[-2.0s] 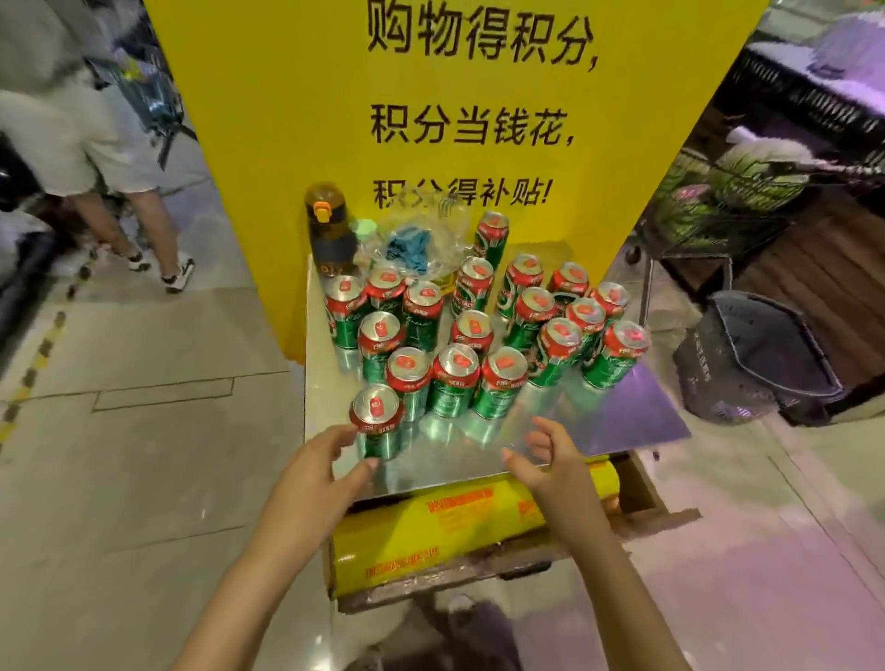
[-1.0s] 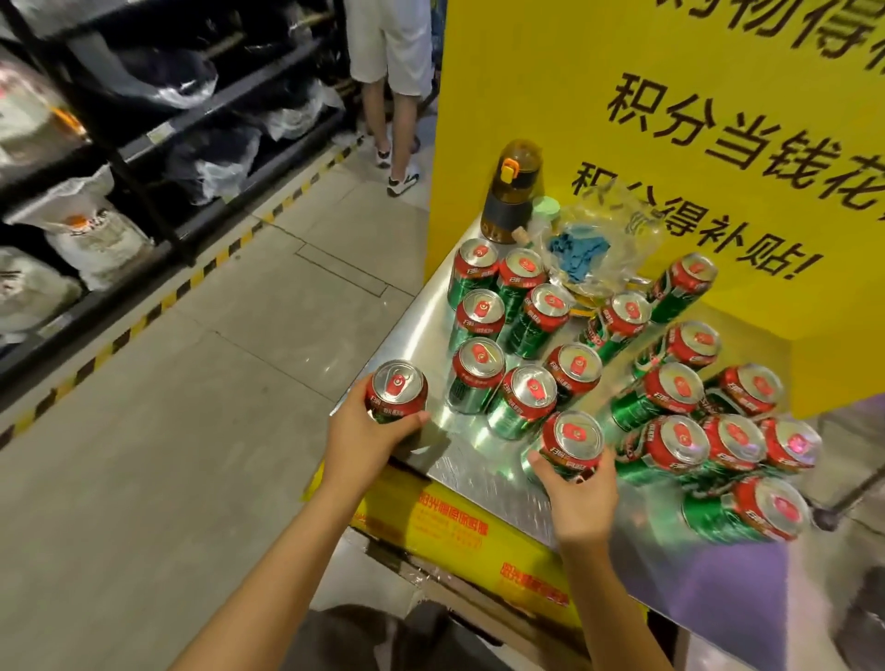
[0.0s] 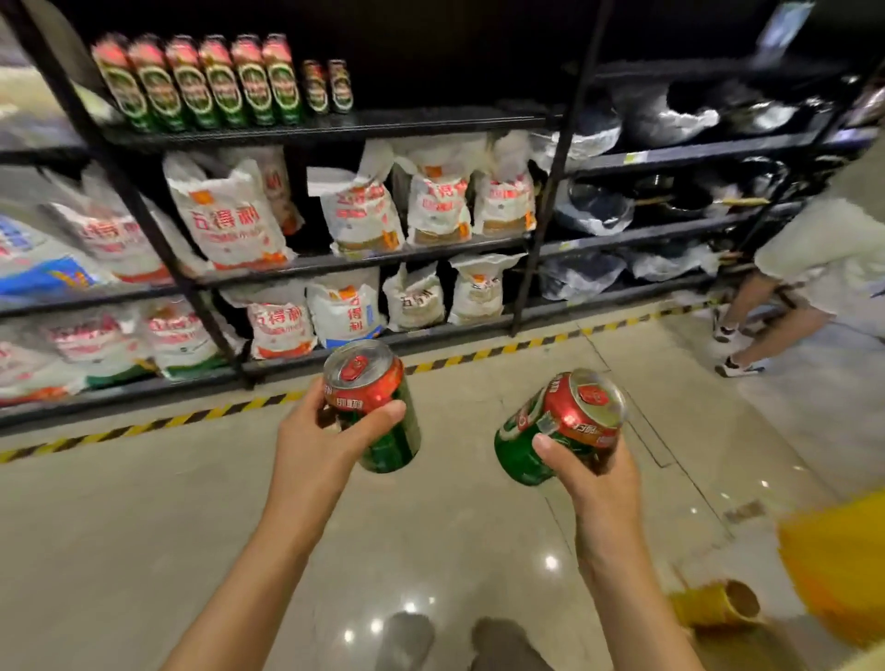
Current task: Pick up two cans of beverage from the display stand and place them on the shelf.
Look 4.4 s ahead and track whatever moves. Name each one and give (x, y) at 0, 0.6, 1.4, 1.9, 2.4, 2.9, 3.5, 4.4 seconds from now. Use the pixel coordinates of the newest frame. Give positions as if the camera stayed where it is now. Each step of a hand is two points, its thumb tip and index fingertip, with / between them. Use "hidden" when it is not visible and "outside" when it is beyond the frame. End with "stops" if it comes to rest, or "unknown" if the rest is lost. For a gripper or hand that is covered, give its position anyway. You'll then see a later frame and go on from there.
small red and green beer can: (372, 405) (340, 209) (298, 106) (314, 82) (319, 89) stops
small red and green beer can: (560, 426) (438, 212) (364, 115) (355, 81) (347, 85) (346, 88) stops
left hand: (401, 411)/(367, 359) (363, 209)/(333, 192) (312, 109)/(297, 100) (328, 82)/(314, 78) (333, 87)/(313, 87) (333, 91)/(312, 80) (332, 114)/(314, 103) (326, 106)/(307, 92)
right hand: (535, 453)/(559, 394) (423, 227)/(438, 212) (356, 129)/(367, 112) (347, 92)/(353, 80) (339, 97)/(345, 84) (341, 103)/(350, 91) (341, 111)/(349, 96) (341, 114)/(347, 96)

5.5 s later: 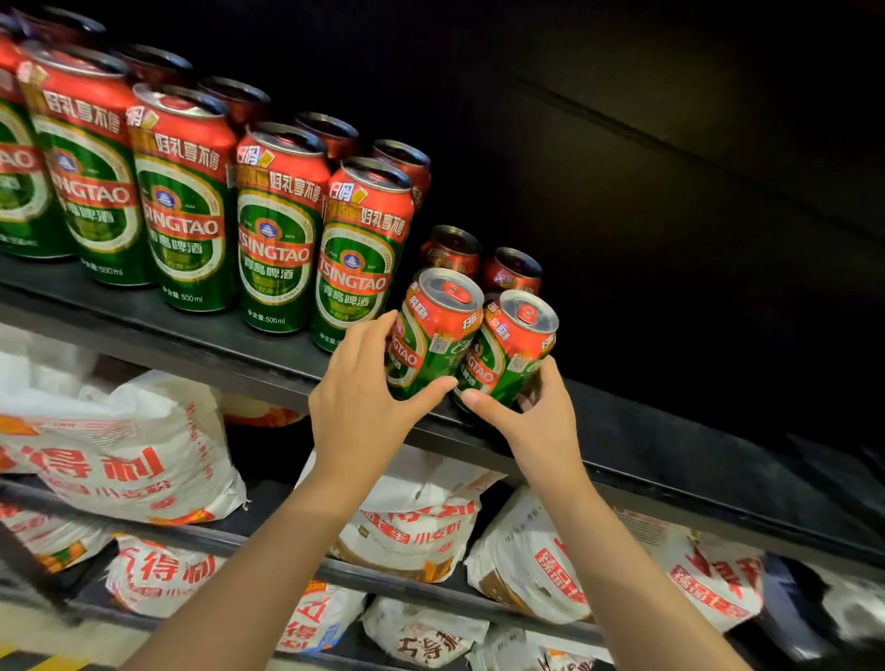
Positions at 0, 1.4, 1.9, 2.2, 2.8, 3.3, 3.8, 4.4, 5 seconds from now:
small red and green beer can: (433, 332) (429, 333) (427, 324) (429, 317) (430, 315) (428, 327) stops
left hand: (456, 373)/(398, 312) (445, 368)/(394, 318) (437, 363)/(387, 316) (433, 360)/(389, 317) (438, 365)/(392, 326) (419, 459)/(404, 391) unknown
right hand: (460, 394)/(503, 343) (460, 396)/(498, 349) (466, 396)/(499, 351) (469, 390)/(508, 345) (473, 387)/(504, 347) (506, 450)/(559, 390) unknown

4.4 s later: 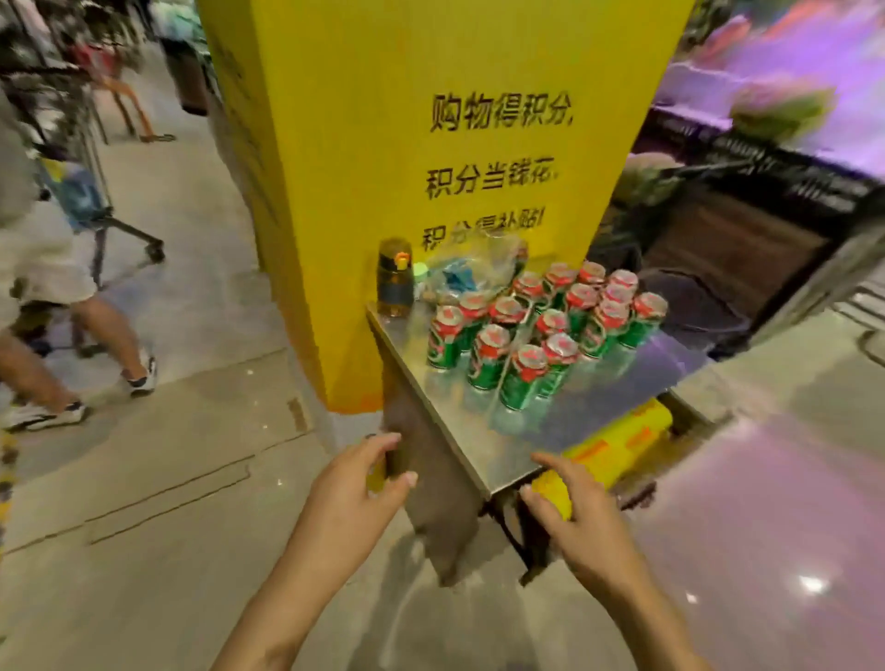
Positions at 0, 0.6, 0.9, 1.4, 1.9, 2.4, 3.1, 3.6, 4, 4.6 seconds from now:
small red and green beer can: (523, 376) (523, 376) (523, 376) (523, 376) (524, 373) (523, 396) outside hidden hidden hidden
small red and green beer can: (556, 364) (556, 364) (556, 364) (556, 364) (559, 360) (568, 372) (321, 647) outside hidden hidden
left hand: (411, 469)/(406, 428) (473, 371)/(467, 353) (549, 366)/(534, 351) (548, 398)/(516, 385) (556, 369)/(514, 357) (549, 380)/(512, 377) outside unknown
right hand: (512, 487)/(522, 454) (568, 384)/(570, 363) (609, 393)/(604, 375) (575, 384)/(573, 352) (556, 373)/(556, 351) (569, 388)/(566, 357) outside/(271, 602) unknown

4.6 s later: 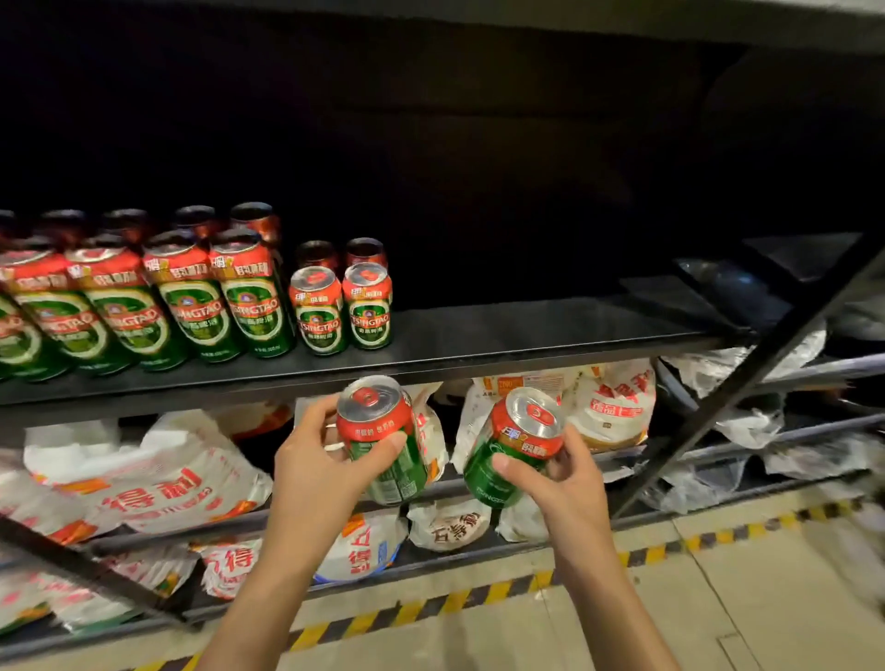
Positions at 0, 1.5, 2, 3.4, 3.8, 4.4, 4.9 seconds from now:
small red and green beer can: (380, 437) (431, 278) (426, 281) (428, 281) stops
small red and green beer can: (513, 447) (476, 277) (469, 277) (472, 274) stops
left hand: (401, 439)/(372, 400) (455, 272)/(432, 260) (448, 284)/(425, 269) (434, 294)/(424, 292) (446, 289)/(423, 289) (450, 283)/(428, 287) (452, 289)/(420, 285)
right hand: (487, 465)/(522, 412) (465, 291)/(473, 268) (457, 300)/(472, 269) (450, 304)/(471, 272) (450, 302)/(471, 274) stops

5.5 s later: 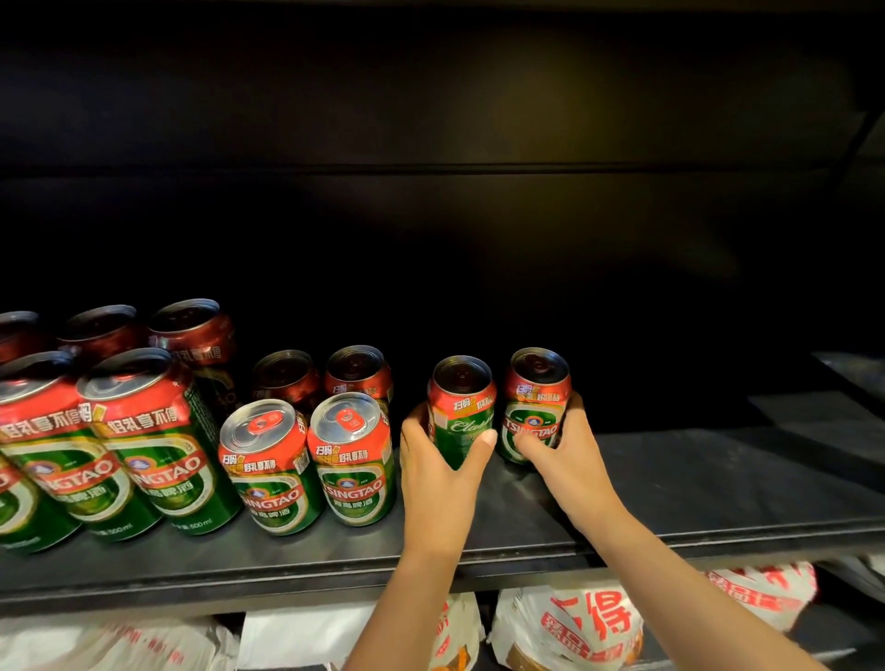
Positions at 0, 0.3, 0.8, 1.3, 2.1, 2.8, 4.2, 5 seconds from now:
small red and green beer can: (460, 408) (459, 409) (462, 412) (459, 402) (446, 405) (438, 399) hidden hidden
small red and green beer can: (534, 404) (535, 404) (537, 405) (529, 398) (517, 404) (505, 401) hidden hidden
left hand: (491, 432)/(443, 419) (489, 431)/(452, 421) (489, 435)/(454, 420) (496, 421)/(434, 430) (465, 429)/(401, 417) (457, 434)/(400, 428) unknown
right hand: (507, 435)/(532, 395) (505, 432)/(533, 396) (504, 433)/(532, 397) (501, 436)/(527, 395) (496, 436)/(514, 396) (489, 447)/(505, 400) unknown

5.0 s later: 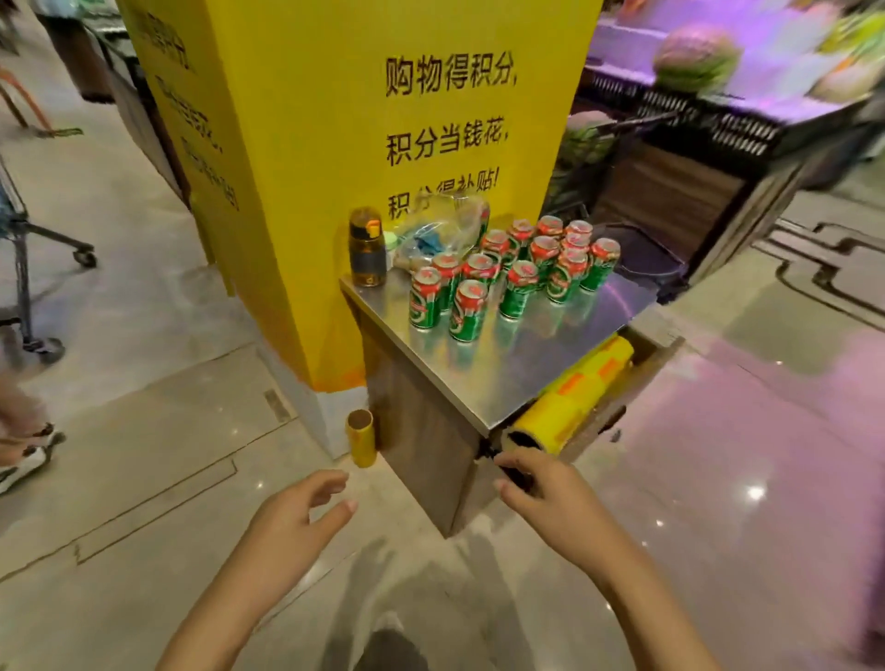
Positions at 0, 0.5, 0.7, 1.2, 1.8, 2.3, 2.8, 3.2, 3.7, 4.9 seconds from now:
small red and green beer can: (469, 310) (469, 310) (469, 310) (469, 310) (472, 307) (454, 359) outside hidden hidden hidden
small red and green beer can: (517, 289) (517, 289) (517, 289) (517, 289) (517, 287) (502, 297) (353, 601) outside hidden hidden
left hand: (354, 497)/(354, 470) (488, 343)/(479, 335) (499, 339)/(499, 332) (497, 315)/(457, 300) (498, 302)/(473, 285) (485, 338)/(441, 337) outside unknown
right hand: (492, 479)/(487, 454) (597, 354)/(591, 343) (586, 347)/(583, 338) (525, 302)/(532, 277) (507, 299)/(512, 282) (501, 320)/(494, 281) (385, 667)/(319, 591) outside unknown

